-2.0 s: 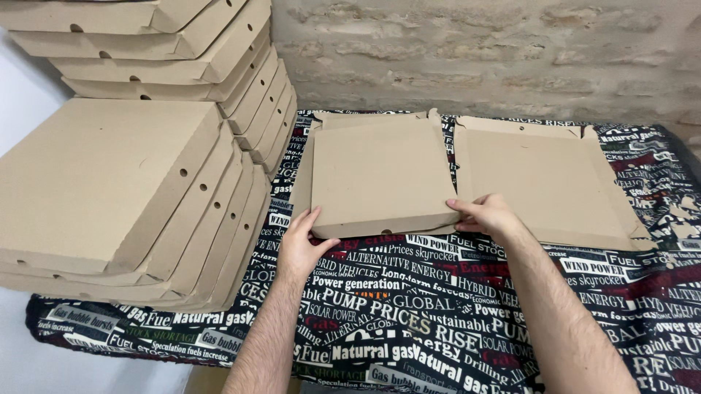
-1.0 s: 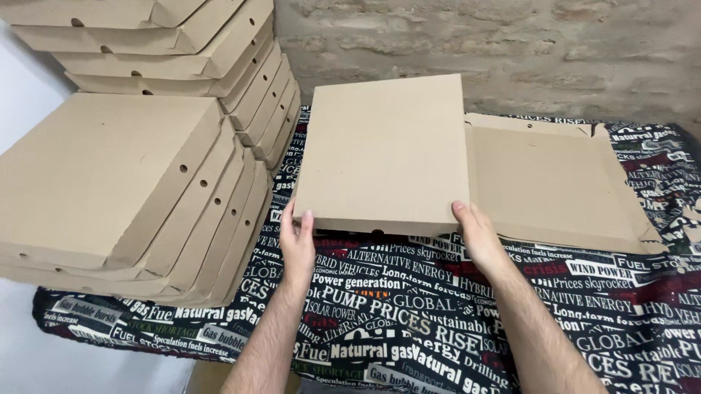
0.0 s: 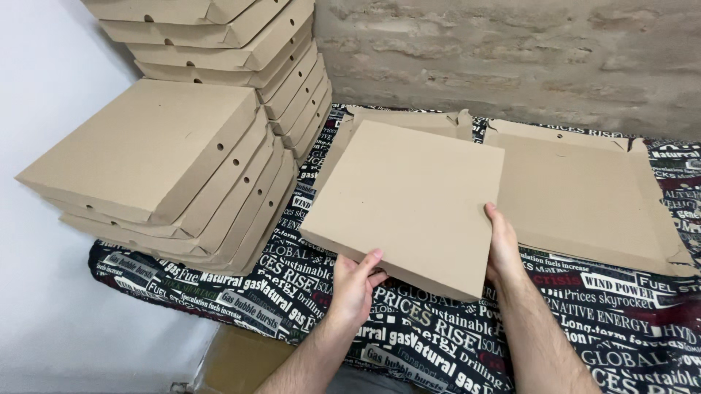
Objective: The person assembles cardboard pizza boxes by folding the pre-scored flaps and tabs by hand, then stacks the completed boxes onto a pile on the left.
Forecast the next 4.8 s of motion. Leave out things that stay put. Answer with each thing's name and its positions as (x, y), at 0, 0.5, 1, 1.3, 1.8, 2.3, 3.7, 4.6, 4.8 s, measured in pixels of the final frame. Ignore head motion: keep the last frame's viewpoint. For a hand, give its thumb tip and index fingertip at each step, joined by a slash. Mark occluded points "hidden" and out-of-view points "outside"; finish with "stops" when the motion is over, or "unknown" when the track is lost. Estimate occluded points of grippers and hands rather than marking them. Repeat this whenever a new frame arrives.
closed cardboard pizza box: (405, 205) (292, 126) (132, 140) (151, 126) (150, 135) stops
cardboard pizza box base tray: (396, 164) (396, 164) (396, 164) (396, 164) (400, 166) (396, 163) (446, 191) (454, 185) (458, 187)
left hand: (376, 258)/(363, 248) (192, 199)/(181, 228) (25, 181)/(35, 188) (47, 167)/(34, 200) (379, 223)/(368, 218) (412, 213)/(410, 215) (460, 278)/(457, 269) (446, 250)/(437, 254) (437, 244)/(424, 230)
right hand: (485, 200)/(482, 208) (482, 208)/(466, 226) (457, 218)/(456, 227) (456, 221)/(454, 227) (448, 234)/(451, 236) (490, 213)/(485, 220) (503, 203)/(495, 215) (482, 208)/(480, 220) (503, 209)/(503, 217)

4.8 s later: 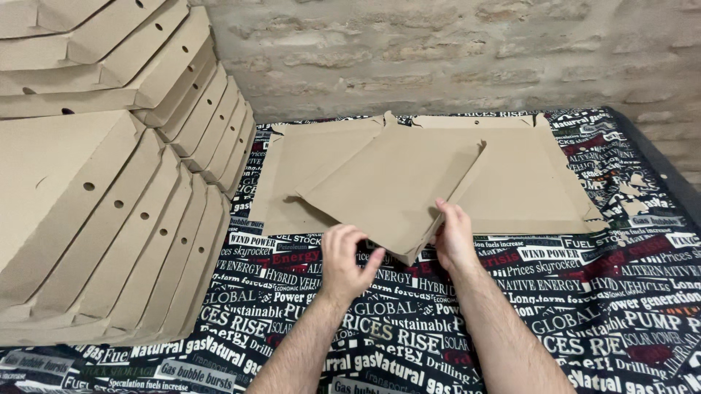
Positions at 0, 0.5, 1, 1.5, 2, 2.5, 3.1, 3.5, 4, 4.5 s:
cardboard pizza box base tray: (392, 188) (401, 200) (406, 196) (407, 197) (410, 198) (410, 193) (379, 178) (380, 183) (388, 205) (420, 165)
left hand: (383, 249)/(367, 238) (312, 224)/(311, 208) (308, 218)/(312, 207) (318, 218)/(315, 210) (328, 222)/(329, 219) (319, 219)/(313, 210) (321, 216)/(302, 205) (299, 214)/(294, 208) (272, 210)/(304, 209) (388, 254)/(383, 234)
right hand: (438, 200)/(440, 207) (474, 188)/(468, 198) (487, 194)/(475, 202) (484, 190)/(472, 200) (485, 192)/(482, 199) (476, 187)/(477, 194) (410, 217)/(412, 207) (501, 189)/(448, 191) (463, 194)/(459, 198) (454, 193)/(457, 192)

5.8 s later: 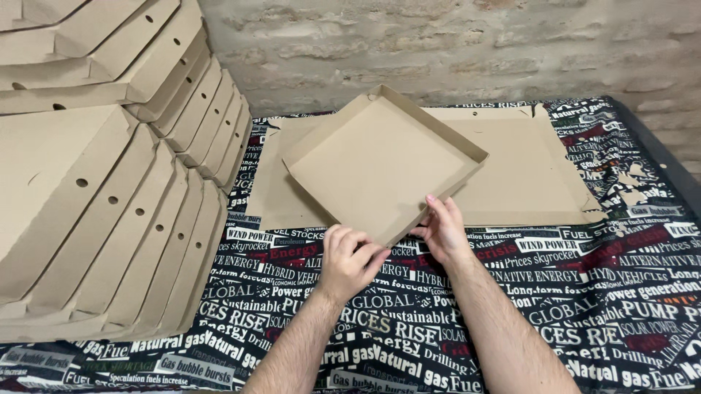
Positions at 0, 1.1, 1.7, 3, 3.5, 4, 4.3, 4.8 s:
cardboard pizza box base tray: (383, 166) (385, 191) (378, 171) (338, 190) (320, 188) stops
cardboard pizza box lid with holes: (498, 165) (498, 165) (498, 165) (498, 165) (498, 165) (495, 165) (511, 170) (532, 173)
left hand: (387, 249)/(378, 250) (345, 253)/(340, 249) (305, 231)/(300, 213) (280, 206)/(269, 204) (330, 235)/(324, 222) (345, 242)/(342, 230) (393, 236)/(393, 227) (447, 210)/(447, 209)
right hand: (430, 196)/(430, 197) (485, 181)/(455, 197) (466, 193)/(457, 196) (421, 201)/(419, 219) (454, 225)/(456, 213) (476, 210)/(476, 209) (500, 198)/(499, 196) (486, 206)/(488, 199)

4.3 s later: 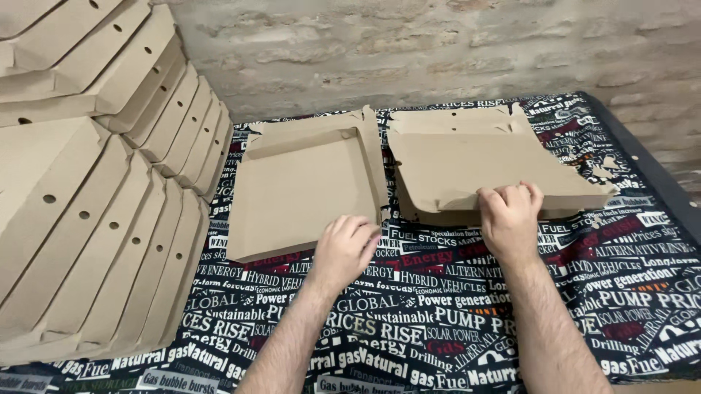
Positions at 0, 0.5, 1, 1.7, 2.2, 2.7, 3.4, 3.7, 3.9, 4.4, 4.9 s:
cardboard pizza box lid with holes: (484, 171) (491, 176) (494, 178) (459, 157) (413, 189) (425, 154) (420, 163) (411, 181) (409, 190) (414, 160) (427, 171)
left hand: (378, 238)/(378, 230) (430, 210)/(429, 210) (441, 217)/(438, 194) (372, 208)/(364, 198) (316, 226)/(308, 216) (384, 245)/(374, 225) (359, 226)/(356, 226) (323, 225)/(325, 229) (325, 232)/(323, 236) (384, 248)/(375, 222) (399, 247)/(395, 244)
right hand: (482, 196)/(480, 195) (467, 205)/(469, 198) (467, 204)/(471, 199) (452, 218)/(453, 217) (497, 177)/(484, 189) (458, 197)/(454, 196) (464, 215)/(437, 176) (513, 183)/(468, 174) (485, 190)/(464, 189) (462, 197)/(464, 197) (453, 195)/(457, 191)

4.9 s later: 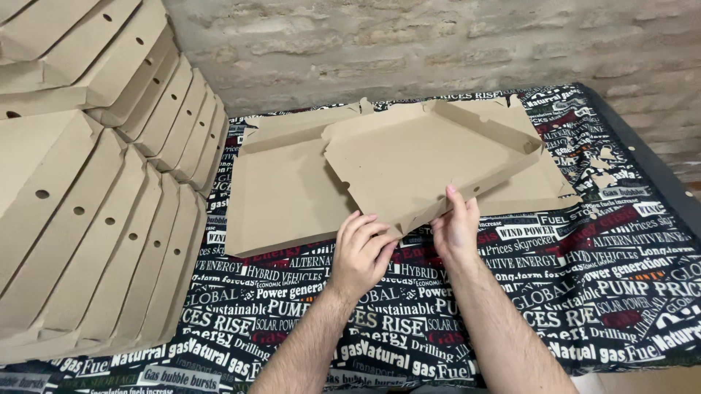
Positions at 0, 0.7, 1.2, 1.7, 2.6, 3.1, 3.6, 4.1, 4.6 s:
cardboard pizza box lid with holes: (425, 164) (429, 151) (395, 154) (406, 185) (404, 186) (429, 148) (428, 154) (428, 148) (466, 131)
left hand: (397, 241)/(393, 238) (368, 225)/(352, 209) (325, 205)/(308, 193) (319, 209)/(315, 194) (290, 196)/(308, 193) (402, 240)/(396, 236) (398, 240)/(394, 239) (391, 235)/(389, 233) (370, 237)/(364, 225)
right hand: (450, 188)/(454, 184) (443, 196)/(451, 188) (509, 201)/(444, 168) (516, 165)/(473, 163) (491, 179)/(475, 183) (468, 184)/(461, 184) (475, 182)/(464, 181) (464, 192)/(456, 190) (497, 182)/(491, 178)

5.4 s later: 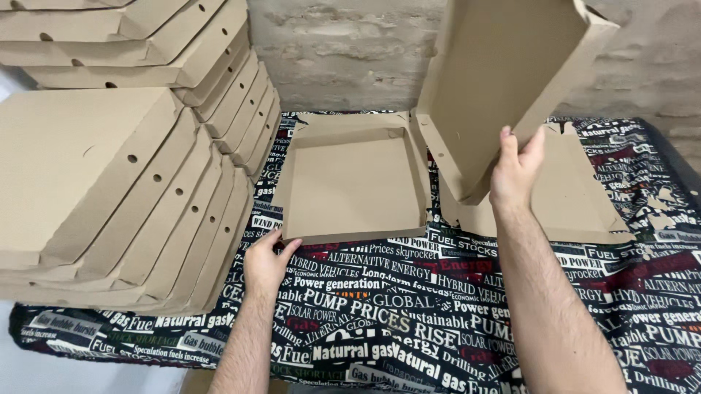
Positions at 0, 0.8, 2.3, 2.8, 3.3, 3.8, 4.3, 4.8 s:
cardboard pizza box lid with holes: (506, 82) (334, 134) (356, 182) (356, 183) (356, 184) (357, 188) (348, 182) (340, 186)
left hand: (299, 242)/(281, 229) (302, 249)/(291, 231) (299, 242)/(290, 223) (297, 240)/(289, 222) (292, 237)/(285, 225) (296, 235)/(288, 231) (282, 235)/(279, 227) (262, 228)/(259, 225)
right hand: (505, 127)/(526, 107) (349, 147)/(349, 126) (424, 191)/(440, 208) (420, 201)/(430, 218) (424, 208)/(433, 220) (421, 208)/(428, 221) (411, 219)/(425, 212) (397, 229)/(414, 204)

